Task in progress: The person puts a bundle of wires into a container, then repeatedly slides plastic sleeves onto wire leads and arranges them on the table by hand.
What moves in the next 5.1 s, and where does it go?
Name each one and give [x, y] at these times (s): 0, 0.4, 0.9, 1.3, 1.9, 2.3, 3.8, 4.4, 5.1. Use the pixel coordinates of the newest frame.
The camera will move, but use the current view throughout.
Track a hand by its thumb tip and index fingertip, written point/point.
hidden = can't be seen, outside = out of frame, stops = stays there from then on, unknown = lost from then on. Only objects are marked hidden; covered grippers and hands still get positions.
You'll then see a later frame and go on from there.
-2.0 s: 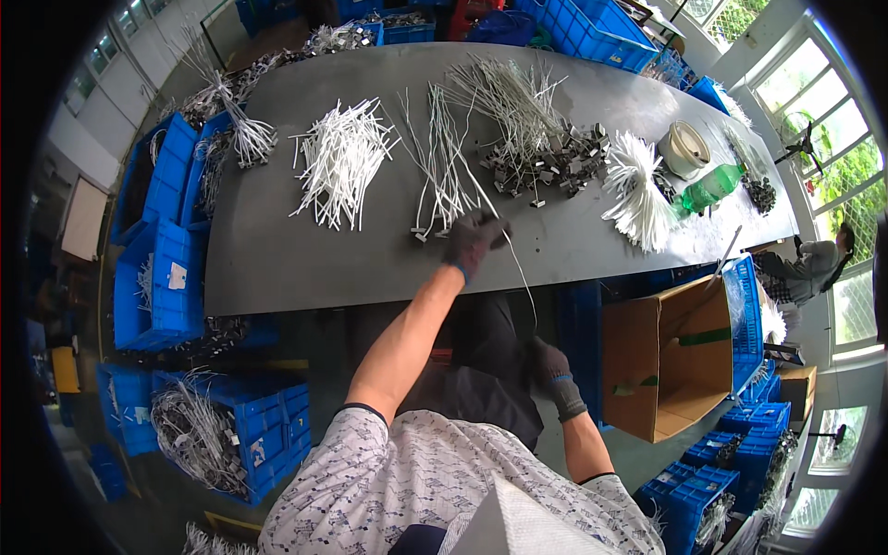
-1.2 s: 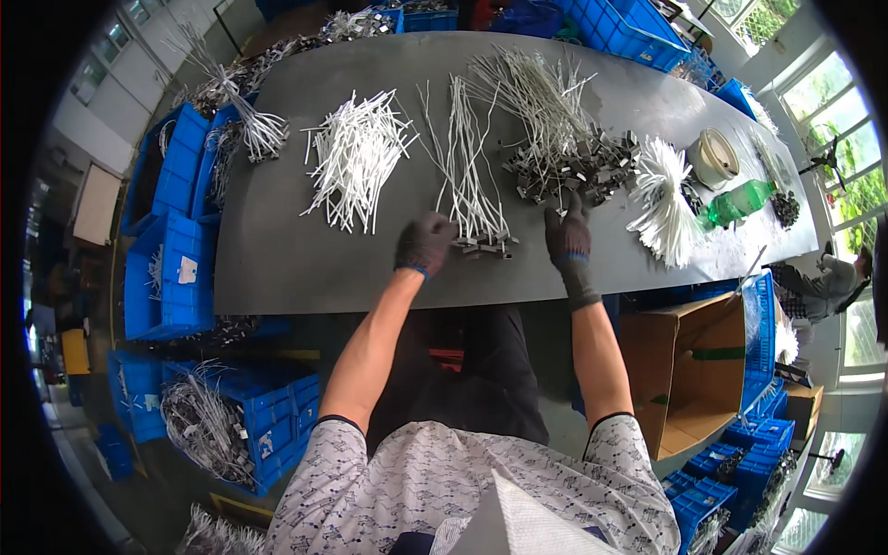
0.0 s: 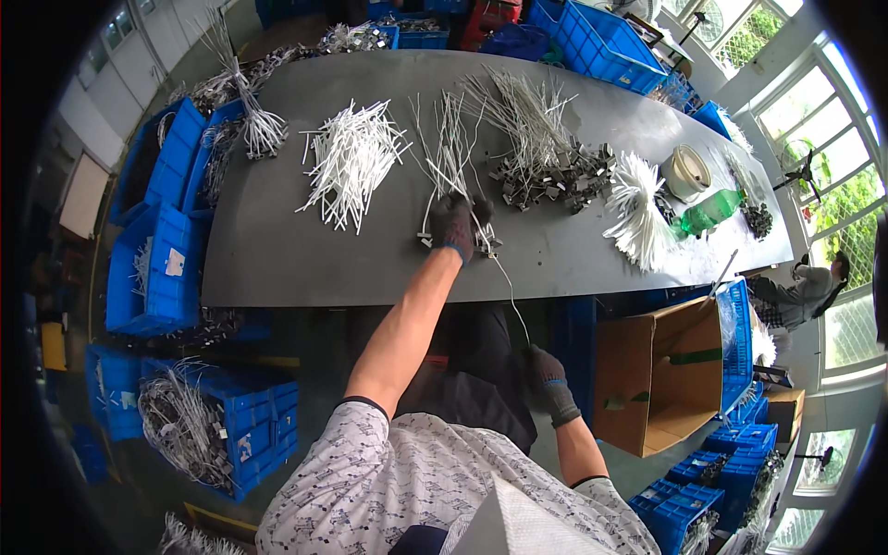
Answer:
wire lead with metal end: [499, 268] [499, 277] [486, 242] [485, 265] [484, 169] hidden hidden hidden hidden
white plastic sleeve: [444, 178] [480, 220] [504, 274] [459, 224] [491, 232] hidden hidden hidden hidden
wire lead with metal end: hidden hidden hidden hidden hidden hidden [522, 254] [504, 273] [463, 180]
white plastic sleeve: hidden hidden hidden hidden hidden hidden [425, 204] [471, 181] [500, 245]
left hand: [470, 194]/[469, 194] [466, 198]/[466, 203] [504, 241]/[503, 248] [447, 192]/[460, 197] [504, 257]/[504, 265] [458, 210]/[452, 213] [450, 221]/[452, 221] [486, 203]/[486, 208] [514, 273]/[516, 272]
right hand: [533, 356]/[530, 353] [535, 377]/[534, 376] [513, 330]/[511, 330] [519, 358]/[521, 355] [506, 264]/[510, 252] [525, 214]/[532, 209] [533, 367]/[534, 364] [535, 380]/[535, 376] [504, 290]/[518, 262]

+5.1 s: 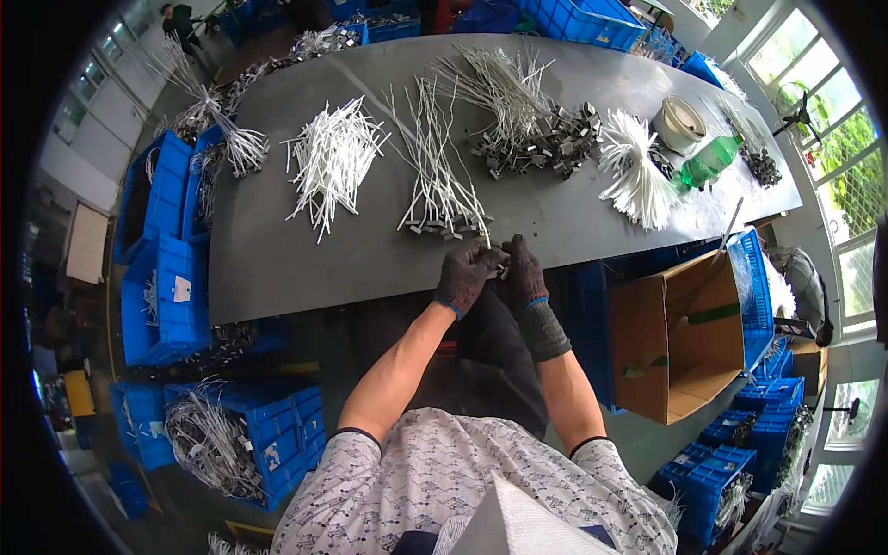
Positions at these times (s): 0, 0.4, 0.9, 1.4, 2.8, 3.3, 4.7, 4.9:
white plastic sleeve: [481, 222] [467, 199] [471, 201] hidden hidden hidden hidden hidden
wire lead with metal end: hidden hidden hidden hidden [535, 243] [485, 259] hidden hidden
white plastic sleeve: hidden hidden hidden hidden [430, 194] [390, 159] hidden hidden
left hand: [500, 249]/[503, 247] [479, 216]/[484, 220] [489, 222]/[492, 218] [457, 207]/[451, 221] [442, 209]/[444, 209] [413, 173]/[418, 176] [329, 230]/[322, 230] [337, 230]/[324, 233]
right hand: [498, 267]/[509, 237] [481, 225]/[481, 211] [479, 255]/[481, 235] [502, 202]/[503, 192] [551, 367]/[551, 363] [542, 352]/[542, 349] [487, 186]/[496, 176] [522, 192]/[533, 191]

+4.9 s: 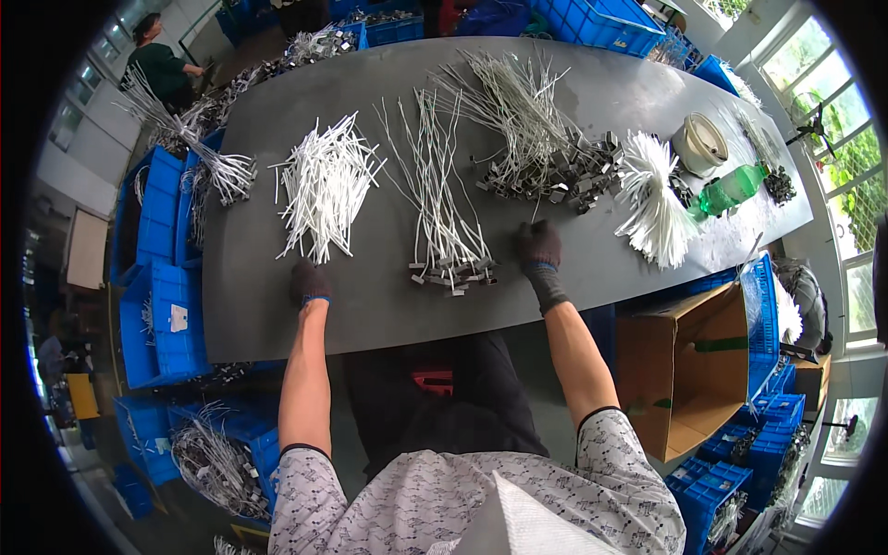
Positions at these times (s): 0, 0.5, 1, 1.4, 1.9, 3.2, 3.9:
wire lead with metal end: [537, 205] [555, 259] [508, 267] [474, 314] [473, 316] [425, 199] hidden
white plastic sleeve: hidden [311, 270] [396, 231] [354, 214] [354, 215] [441, 259] hidden
left hand: [322, 263]/[309, 265] [325, 267]/[331, 275] [421, 248]/[426, 249] [377, 222]/[378, 223] [378, 227]/[377, 226] [452, 290]/[448, 300] [446, 233]/[434, 219]
right hand: [524, 225]/[536, 222] [555, 377]/[556, 371] [537, 388]/[537, 379] [541, 392]/[539, 384] [538, 393]/[538, 387] [471, 273]/[469, 263] [426, 210]/[446, 203]

